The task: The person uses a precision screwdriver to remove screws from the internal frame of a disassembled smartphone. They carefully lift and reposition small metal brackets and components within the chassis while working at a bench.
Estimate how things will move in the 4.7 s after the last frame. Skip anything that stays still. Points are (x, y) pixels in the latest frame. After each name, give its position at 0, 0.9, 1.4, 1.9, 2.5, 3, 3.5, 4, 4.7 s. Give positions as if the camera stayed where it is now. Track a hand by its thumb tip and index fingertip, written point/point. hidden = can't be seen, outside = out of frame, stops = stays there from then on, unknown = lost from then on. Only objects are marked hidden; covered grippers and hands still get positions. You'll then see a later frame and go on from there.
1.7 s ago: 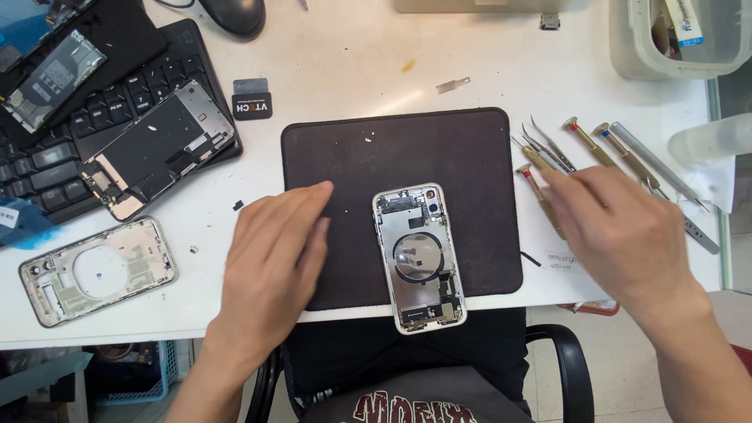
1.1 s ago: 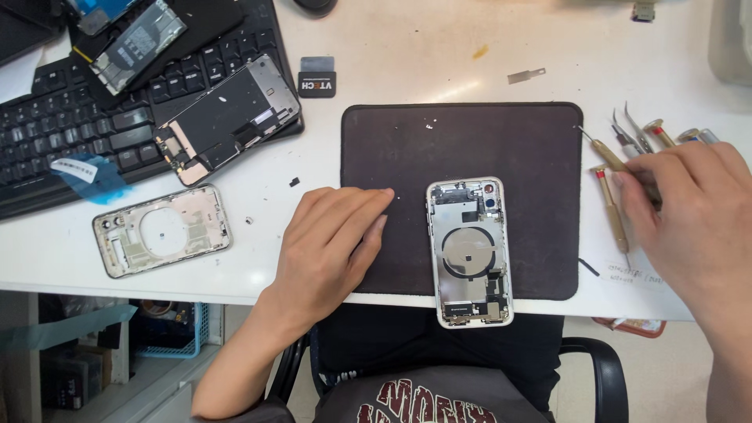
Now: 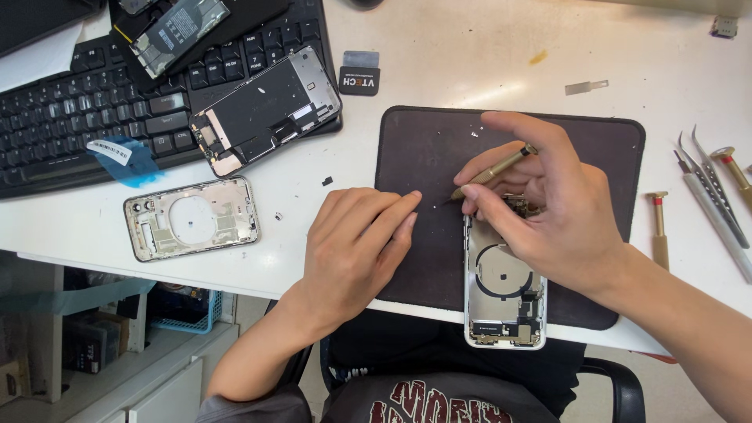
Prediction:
gold precision screwdriver: (493, 172) (498, 187) (494, 192) (491, 196) (523, 201) (513, 203) (512, 201) (485, 206) (488, 205)
left hand: (409, 219)/(414, 196) (440, 248)/(434, 235) (439, 249)/(433, 241) (436, 249)/(431, 240) (447, 248)/(437, 219) (469, 293)/(470, 252) (473, 295)/(470, 255) (474, 293)/(471, 252) (490, 275)/(477, 209)
right hand: (473, 191)/(489, 118) (475, 200)/(496, 124) (472, 206)/(491, 129) (469, 207)/(490, 134) (490, 211)/(542, 133) (489, 217)/(521, 164) (488, 217)/(514, 161) (495, 215)/(482, 182) (504, 212)/(487, 183)

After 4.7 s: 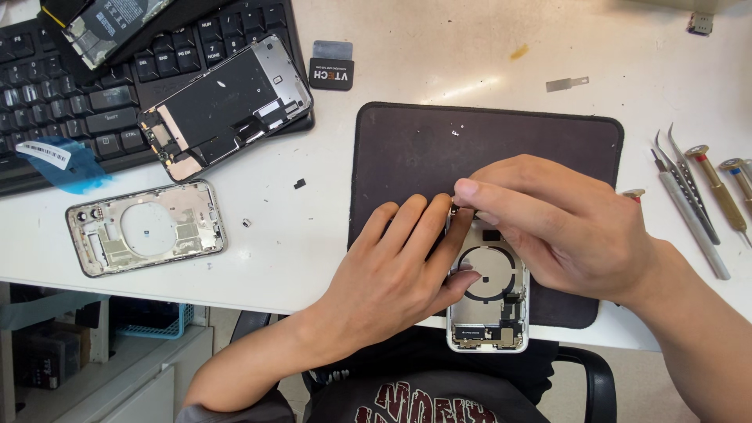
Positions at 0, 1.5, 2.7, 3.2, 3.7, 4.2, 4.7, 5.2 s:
gold precision screwdriver: (470, 207) (480, 201) (479, 201) (472, 201) (475, 199) (464, 202) (466, 202) (557, 152)
right hand: (486, 212)/(469, 186) (461, 213)/(470, 163) (465, 218)/(473, 169) (463, 215)/(458, 167) (467, 207)/(465, 162) (464, 205)/(451, 169) (459, 208)/(456, 165) (527, 164)/(609, 67)

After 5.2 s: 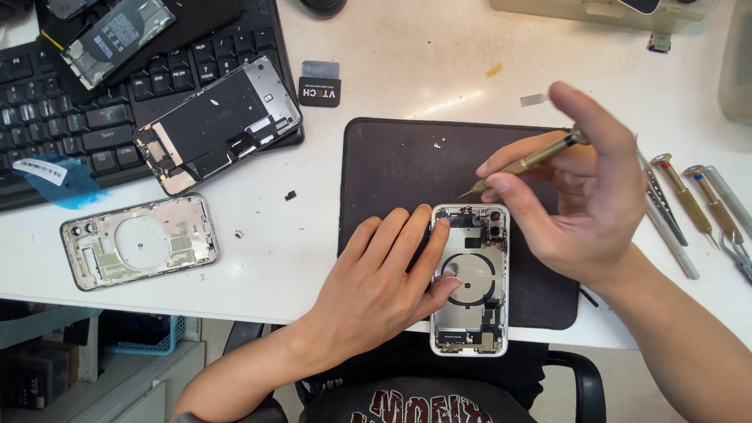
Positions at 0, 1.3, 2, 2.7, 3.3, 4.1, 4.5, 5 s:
gold precision screwdriver: (526, 162) (477, 188) (469, 193) (468, 195) (470, 196) (494, 203) (485, 206) (459, 211)
left hand: (452, 279)/(437, 224) (403, 232)/(392, 221) (400, 237)/(393, 232) (403, 239)/(396, 233) (410, 238)/(399, 230) (451, 280)/(441, 242) (451, 278)/(441, 243) (451, 275)/(442, 235)
right hand: (502, 174)/(564, 86) (478, 186)/(497, 144) (467, 192)/(484, 150) (466, 196)/(482, 155) (467, 198)/(481, 156) (482, 211)/(498, 159) (476, 216)/(486, 167) (473, 224)/(454, 206)

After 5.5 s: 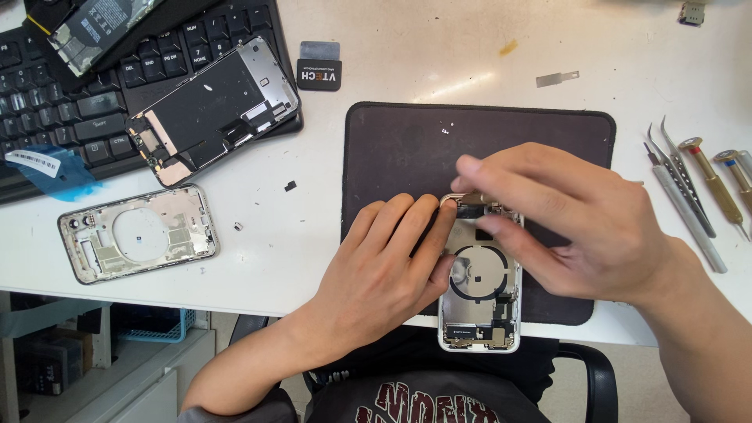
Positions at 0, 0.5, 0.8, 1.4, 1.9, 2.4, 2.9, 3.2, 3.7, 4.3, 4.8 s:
gold precision screwdriver: (474, 200) (467, 204) (464, 205) (462, 206) (474, 197) (600, 151) (567, 161) (567, 127) (534, 112) (548, 123) (546, 120)
left hand: (447, 258)/(445, 201) (448, 259)/(443, 201) (447, 258)/(445, 203) (447, 257)/(443, 205) (446, 258)/(444, 209) (448, 256)/(456, 204) (448, 267)/(468, 212) (447, 268)/(469, 216) (452, 266)/(455, 219) (446, 258)/(447, 219) (446, 260)/(447, 221)
right hand: (481, 224)/(462, 167) (468, 221)/(457, 178) (468, 206)/(448, 174) (460, 213)/(443, 173) (461, 221)/(468, 161) (577, 154)/(660, 77) (540, 163)/(600, 86) (546, 121)/(605, 90) (519, 107)/(551, 64) (535, 115)/(578, 51) (536, 113)/(577, 50)

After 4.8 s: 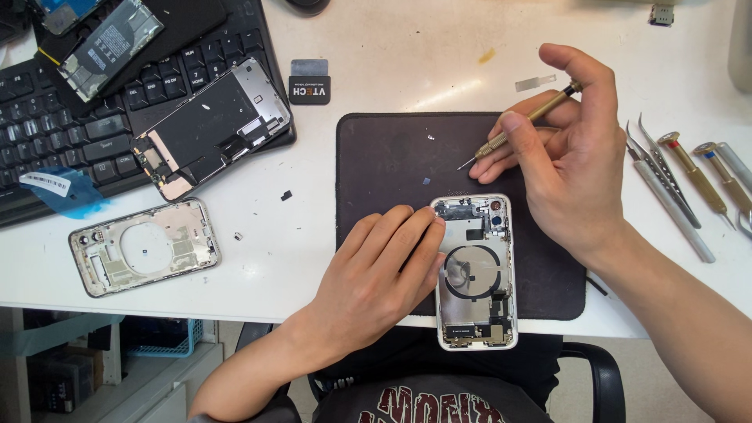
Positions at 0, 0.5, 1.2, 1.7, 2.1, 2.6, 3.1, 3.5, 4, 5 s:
gold precision screwdriver: (523, 123) (532, 160) (519, 154) (549, 169) (559, 238) (470, 235) (466, 240) (471, 248) (467, 274) (466, 270)
white phone chassis with internal components: (474, 271) (474, 271) (474, 271) (470, 271) (465, 299) (456, 305) (461, 303) (463, 305) (461, 300) (457, 300)
left hand: (437, 260)/(436, 222) (438, 259)/(436, 221) (438, 260)/(436, 224) (450, 356)/(458, 293) (435, 371)/(445, 323) (424, 356)/(430, 335) (436, 346)/(437, 332) (435, 345)/(439, 333) (432, 346)/(432, 335) (426, 344)/(429, 332)
right hand: (513, 117)/(546, 58) (503, 156)/(559, 106) (485, 158)/(531, 105) (513, 170)/(580, 117) (512, 242)/(529, 211) (486, 269)/(484, 248) (473, 266)/(479, 245) (475, 269)/(471, 253) (465, 307)/(431, 305) (474, 311)/(440, 301)

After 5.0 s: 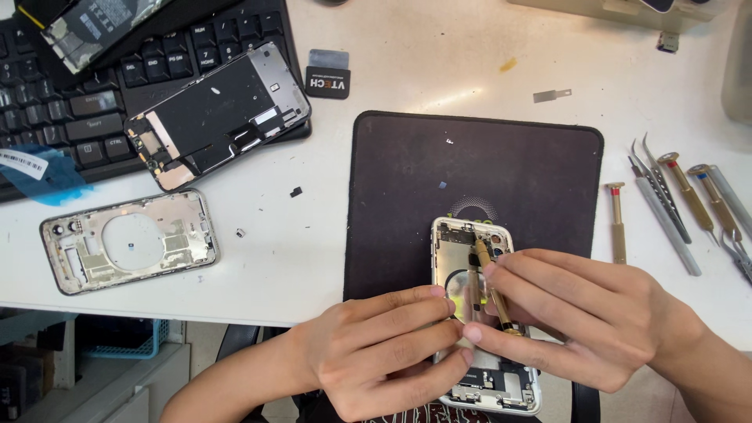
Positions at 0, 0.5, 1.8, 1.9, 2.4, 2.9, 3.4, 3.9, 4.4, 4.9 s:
gold precision screwdriver: (491, 280) (489, 281) (482, 267) (482, 265) (478, 263) (498, 288) (579, 172) (563, 171) (563, 172) (569, 191)
white phone chassis with internal components: (482, 311) (480, 310) (478, 306) (477, 307) (475, 308) (473, 308) (437, 292) (427, 276) (443, 280) (459, 282)
left hand: (454, 359)/(460, 347) (451, 355)/(458, 345) (439, 361)/(455, 345) (436, 359)/(456, 346) (449, 345)/(457, 350) (450, 348)/(464, 353) (379, 371)/(399, 345) (407, 370)/(379, 306) (455, 355)/(419, 287) (495, 262)/(490, 237)
right hand: (496, 322)/(466, 313) (493, 311)/(461, 308) (504, 338)/(462, 312) (504, 338)/(461, 313) (501, 340)/(455, 322) (515, 350)/(494, 338) (611, 161)/(629, 109) (567, 163)/(597, 102) (562, 164)/(599, 104) (567, 185)/(605, 130)

